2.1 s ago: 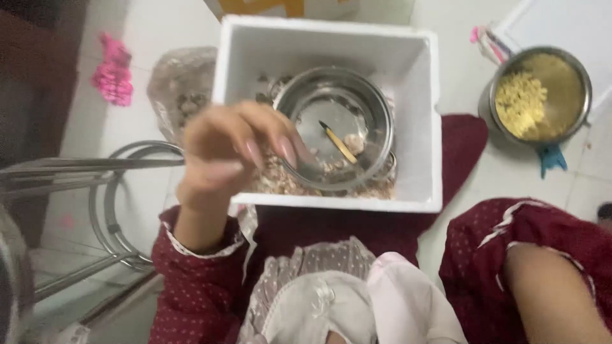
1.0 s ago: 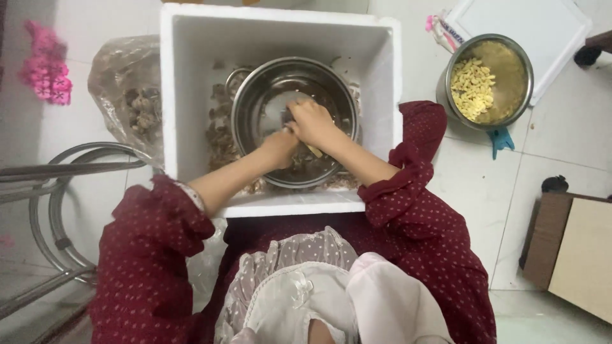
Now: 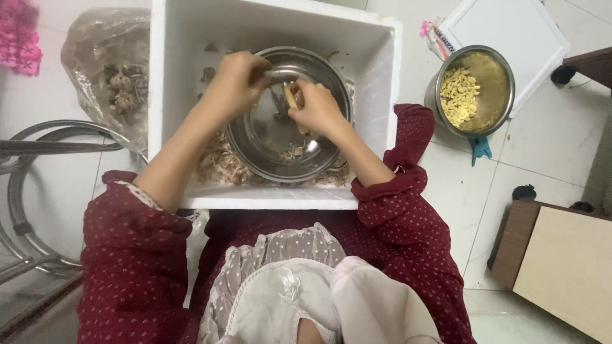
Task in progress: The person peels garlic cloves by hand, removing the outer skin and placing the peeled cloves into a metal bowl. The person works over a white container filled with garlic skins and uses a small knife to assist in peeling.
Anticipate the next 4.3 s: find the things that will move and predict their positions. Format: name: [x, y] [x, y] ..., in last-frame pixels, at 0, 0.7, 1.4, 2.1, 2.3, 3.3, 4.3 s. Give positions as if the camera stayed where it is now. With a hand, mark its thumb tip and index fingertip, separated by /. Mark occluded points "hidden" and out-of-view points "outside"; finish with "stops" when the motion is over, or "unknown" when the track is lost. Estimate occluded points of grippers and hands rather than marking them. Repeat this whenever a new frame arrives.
small knife with wooden handle: [291, 98] [305, 70] [294, 82] [293, 74] [293, 74] [314, 82] [321, 78]
garlic clove: [267, 74] [273, 58] [273, 61] [277, 58] [276, 56] [284, 78] [290, 77]
left hand: [269, 80]/[273, 73] [282, 63]/[271, 37] [280, 72]/[276, 39] [284, 65]/[276, 40] [283, 64]/[276, 38] [289, 86]/[295, 53] [294, 87]/[287, 76]
right hand: [292, 111]/[290, 96] [299, 74]/[293, 51] [286, 86]/[278, 53] [294, 76]/[286, 45] [296, 75]/[289, 44] [290, 76]/[300, 80] [301, 64]/[300, 81]

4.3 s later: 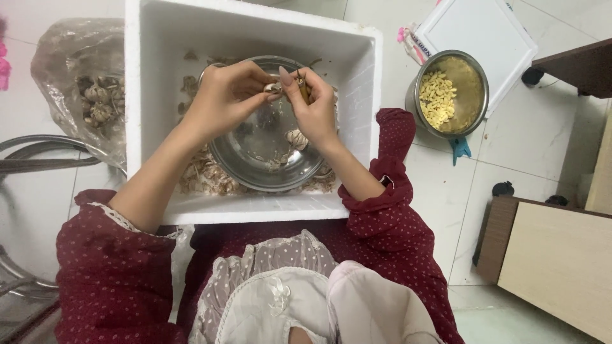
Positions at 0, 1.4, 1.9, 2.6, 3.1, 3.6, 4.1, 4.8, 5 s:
small knife with wooden handle: [303, 89] [277, 89] [278, 91] [280, 93] [278, 95] [277, 98] [280, 93] [283, 95] [283, 98]
garlic clove: [273, 88] [257, 75] [258, 77] [259, 77] [258, 82] [257, 86] [263, 80] stops
left hand: [277, 98]/[270, 87] [260, 82]/[259, 69] [262, 84]/[259, 76] [263, 84]/[254, 68] [265, 92]/[258, 82] [264, 94]/[262, 79] [269, 94]/[264, 74] [258, 69]/[256, 69] [262, 71]/[260, 76]
right hand: [283, 75]/[283, 92] [272, 95]/[266, 62] [273, 96]/[265, 67] [274, 100]/[270, 61] [274, 99]/[263, 70] [276, 104]/[260, 70] [273, 96]/[266, 66] [271, 97]/[270, 56] [273, 100]/[270, 62]

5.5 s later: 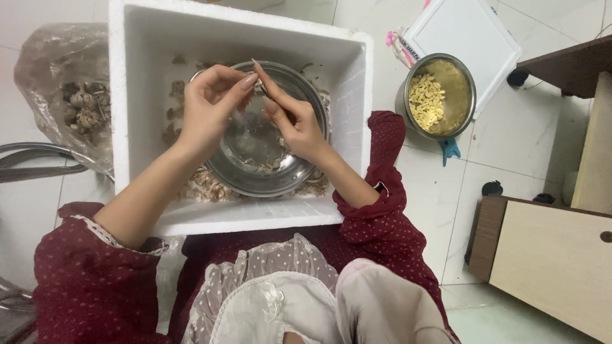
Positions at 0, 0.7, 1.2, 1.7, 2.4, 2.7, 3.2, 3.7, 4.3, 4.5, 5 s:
left hand: [253, 79]/[249, 86] [258, 78]/[258, 82] [250, 78]/[251, 97] [253, 82]/[253, 97] [255, 86]/[263, 96] [259, 89]/[264, 97] [260, 88]/[265, 97] [249, 81]/[263, 95] [251, 85]/[262, 92] stops
right hand: [266, 103]/[259, 68] [271, 92]/[257, 66] [265, 104]/[278, 51] [273, 98]/[261, 64] [278, 94]/[259, 70] [278, 94]/[259, 72] [282, 94]/[263, 73] [283, 90]/[265, 70] [271, 105]/[264, 74] [276, 102]/[263, 75] [284, 91]/[268, 67]

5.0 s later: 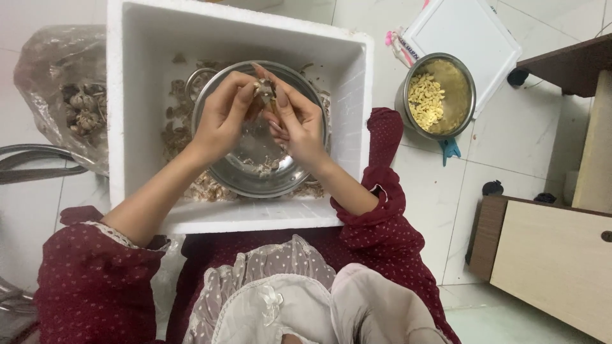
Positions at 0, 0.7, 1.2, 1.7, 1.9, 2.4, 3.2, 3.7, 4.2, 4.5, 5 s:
small knife with wooden handle: [274, 104] [286, 96] [288, 100] [285, 111] [279, 112] [287, 108] [300, 95] [302, 94] [298, 96] stops
garlic clove: [261, 87] [262, 84] [262, 86] [263, 89] [262, 89] [264, 94] [265, 90] [266, 86] [272, 93] stops
left hand: [248, 86]/[264, 91] [266, 87]/[267, 81] [265, 90]/[268, 85] [266, 92]/[269, 96] [262, 90]/[267, 97] [264, 92]/[267, 102] [256, 86]/[268, 106] [252, 82]/[268, 84] [268, 101]/[274, 81] [268, 102]/[271, 87] [269, 101]/[275, 87]
right hand: [282, 92]/[265, 67] [272, 98]/[265, 75] [269, 98]/[265, 81] [270, 105]/[271, 84] [265, 107]/[268, 85] [275, 101]/[268, 87] [279, 84]/[271, 84] [282, 82]/[274, 89] [279, 83]/[271, 93] [281, 83]/[273, 94] [281, 84]/[276, 96]

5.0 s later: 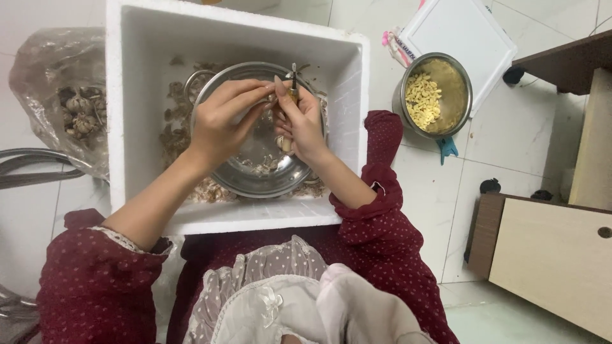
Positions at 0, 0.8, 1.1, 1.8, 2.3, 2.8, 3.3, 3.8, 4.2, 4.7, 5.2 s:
small knife with wooden handle: [294, 96] [274, 100] [272, 102] [267, 97] [268, 103] [270, 99] [271, 99] [287, 89] [273, 103] stops
garlic clove: [271, 96] [252, 89] [249, 89] [250, 82] [241, 80] [249, 83] [252, 84] [250, 83] [250, 87] stops
left hand: [267, 101]/[273, 86] [245, 85]/[249, 78] [245, 85]/[248, 79] [248, 82]/[246, 74] [240, 82]/[245, 81] [246, 86]/[252, 82] [252, 89]/[255, 78] [254, 85]/[256, 73] [253, 89]/[256, 73] [254, 94]/[258, 78] [253, 96]/[257, 84]
right hand: [279, 84]/[274, 95] [272, 101]/[258, 75] [268, 103]/[253, 77] [258, 105]/[259, 80] [256, 106]/[259, 78] [259, 101]/[254, 79] [267, 96]/[259, 75] [285, 85]/[278, 58] [262, 103]/[258, 69] [261, 106]/[251, 81] [263, 104]/[252, 80]

